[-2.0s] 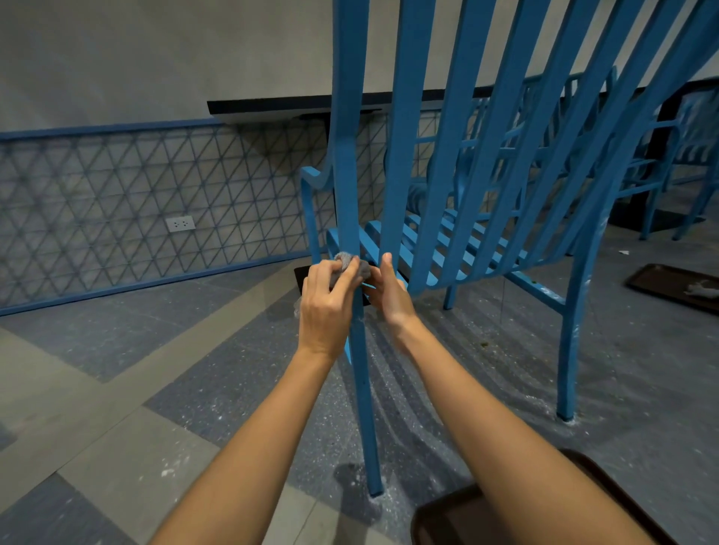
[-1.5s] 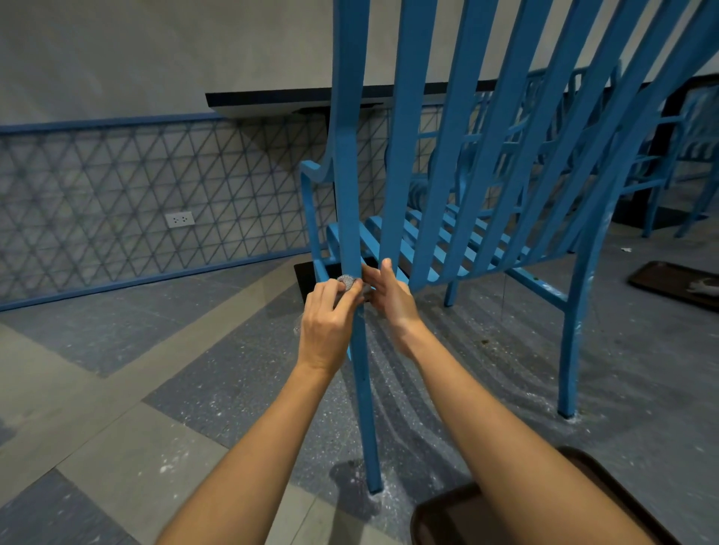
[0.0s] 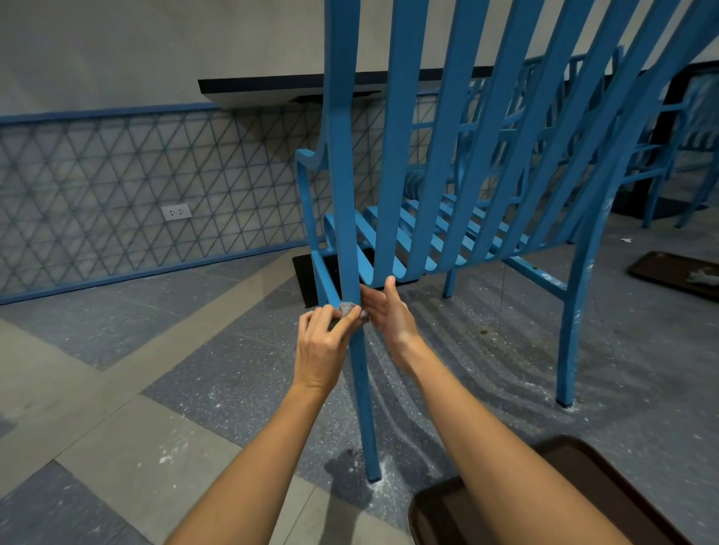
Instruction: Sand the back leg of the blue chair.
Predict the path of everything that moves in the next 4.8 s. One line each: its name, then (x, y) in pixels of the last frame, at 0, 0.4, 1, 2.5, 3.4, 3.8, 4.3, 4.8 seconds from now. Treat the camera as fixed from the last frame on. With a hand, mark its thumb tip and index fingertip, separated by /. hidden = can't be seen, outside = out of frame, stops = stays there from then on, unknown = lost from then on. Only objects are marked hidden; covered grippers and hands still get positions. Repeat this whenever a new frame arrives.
gray folded sandpaper: (349, 310) (348, 289) (347, 268) (353, 333) (355, 356) (357, 378) (359, 381) (361, 401)
left hand: (354, 324)/(354, 308) (353, 300)/(349, 284) (351, 279)/(349, 265) (358, 347)/(358, 332) (363, 371)/(362, 354) (364, 394)/(367, 375) (365, 397)/(367, 379) (366, 421)/(369, 397)
right hand: (385, 281)/(359, 290) (389, 281)/(354, 292) (386, 284)/(357, 290) (372, 329)/(358, 331) (383, 355)/(365, 357) (381, 360)/(363, 360) (389, 367)/(366, 375) (392, 372)/(371, 382)

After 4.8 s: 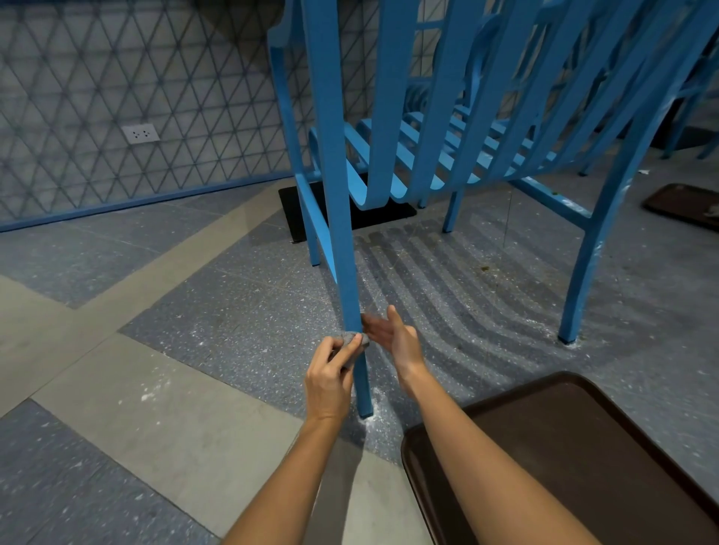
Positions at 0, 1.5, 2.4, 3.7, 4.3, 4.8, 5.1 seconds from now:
gray folded sandpaper: (352, 339) (359, 393) (362, 401) (361, 385) (364, 401) (373, 414) (386, 406)
left hand: (357, 360)/(361, 335) (363, 414)/(372, 393) (375, 408)/(378, 397) (365, 412)/(372, 389) (377, 411)/(379, 395) (382, 407)/(379, 395) (386, 380)/(381, 367)
right hand: (388, 308)/(363, 319) (379, 355)/(360, 361) (389, 376)/(369, 388) (385, 369)/(363, 384) (388, 374)/(367, 386) (381, 373)/(367, 383) (394, 370)/(389, 375)

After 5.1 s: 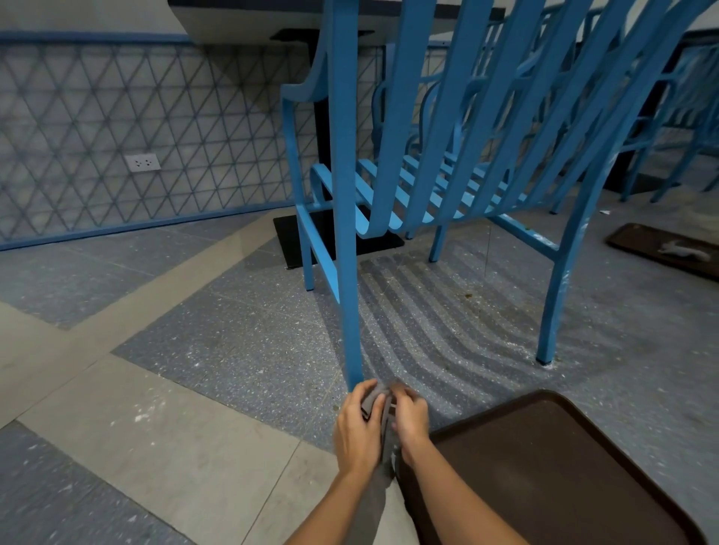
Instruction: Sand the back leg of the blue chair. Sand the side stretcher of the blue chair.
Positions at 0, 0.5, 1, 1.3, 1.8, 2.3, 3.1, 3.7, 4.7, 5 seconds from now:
gray folded sandpaper: (383, 418) (413, 346) (520, 235) outside hidden hidden outside outside outside outside
left hand: (383, 393)/(379, 381) (417, 312)/(406, 304) (513, 174)/(494, 182) outside/(657, 2) outside unknown
right hand: (390, 385)/(385, 390) (424, 323)/(403, 333) (525, 199)/(499, 219) outside/(715, 13) unknown

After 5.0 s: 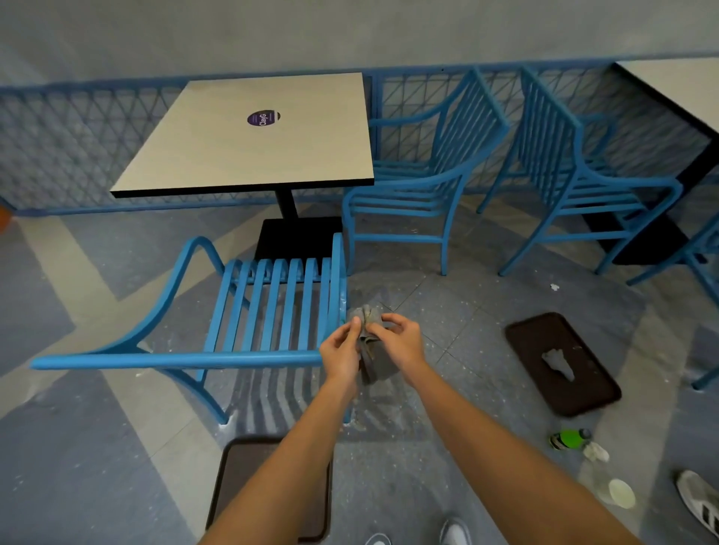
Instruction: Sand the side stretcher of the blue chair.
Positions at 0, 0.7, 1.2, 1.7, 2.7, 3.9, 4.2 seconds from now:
gray folded sandpaper: (371, 344) (405, 307) (410, 322) (390, 339) (358, 359) (344, 367) (344, 357)
left hand: (359, 321)/(363, 323) (387, 288)/(390, 291) (399, 306)/(392, 310) (380, 330)/(374, 331) (355, 386)/(352, 385) (348, 383)/(336, 383) (348, 383)/(339, 383)
right hand: (366, 323)/(374, 320) (393, 290)/(393, 287) (400, 307)/(397, 317) (382, 330)/(379, 325) (355, 356)/(351, 349) (348, 369)/(339, 370) (346, 358)/(338, 357)

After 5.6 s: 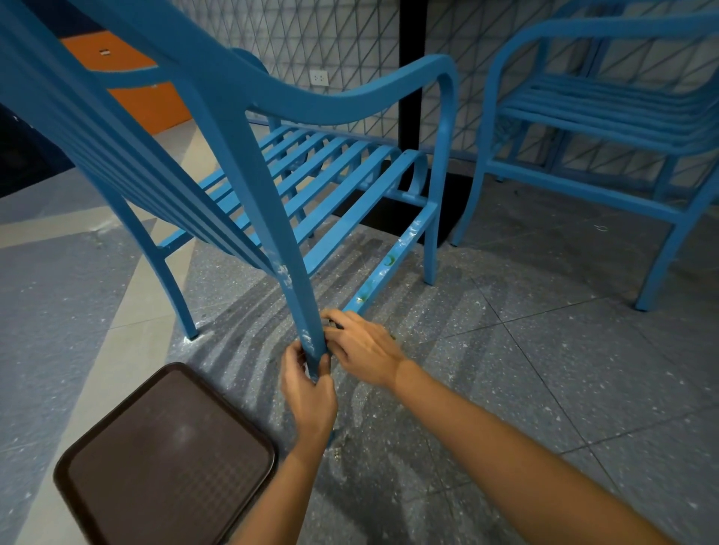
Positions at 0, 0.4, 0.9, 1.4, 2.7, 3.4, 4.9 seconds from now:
gray folded sandpaper: (333, 326) (337, 322) (360, 288) (355, 290) (372, 283) (393, 256) (386, 254)
left hand: (327, 358)/(317, 344) (351, 384)/(305, 347) (394, 379)/(351, 329) (364, 336)/(340, 293) (377, 331)/(365, 288) (371, 326)/(365, 282) (385, 302)/(383, 260)
right hand: (324, 336)/(313, 329) (349, 324)/(332, 313) (371, 297)/(353, 282) (355, 296)/(347, 282) (379, 294)/(368, 278) (404, 259)/(388, 247) (399, 260)/(380, 246)

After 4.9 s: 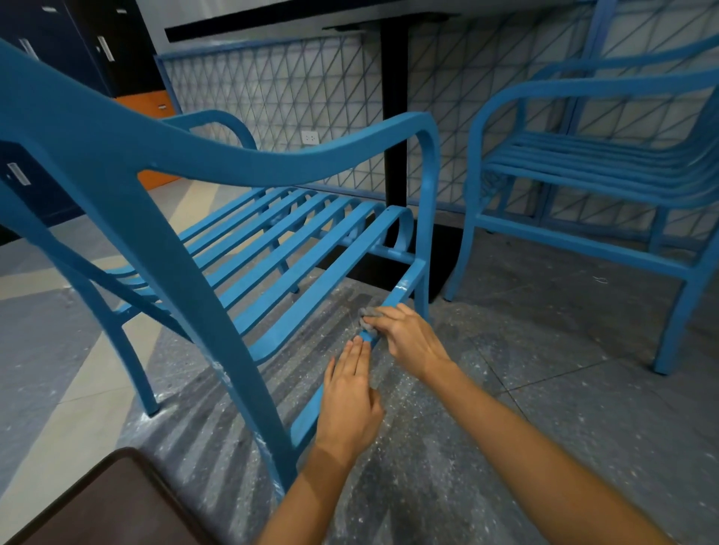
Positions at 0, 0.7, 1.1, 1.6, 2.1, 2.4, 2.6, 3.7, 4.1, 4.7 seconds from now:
gray folded sandpaper: (368, 320) (393, 285) (389, 285) (402, 275) (402, 270) (410, 263) (410, 262) (412, 262) (430, 255) (439, 271)
left hand: (367, 381)/(364, 330) (366, 368)/(366, 329) (380, 340)/(387, 298) (385, 346)/(386, 298) (383, 344)/(386, 296) (388, 347)/(387, 297) (384, 347)/(387, 297) (371, 346)/(387, 295) stops
right hand: (384, 326)/(362, 311) (408, 293)/(390, 284) (403, 296)/(382, 278) (418, 282)/(398, 263) (415, 277)/(396, 259) (421, 276)/(408, 251) (420, 280)/(413, 253) (424, 280)/(409, 252) (439, 277)/(428, 252) (452, 289)/(442, 266)

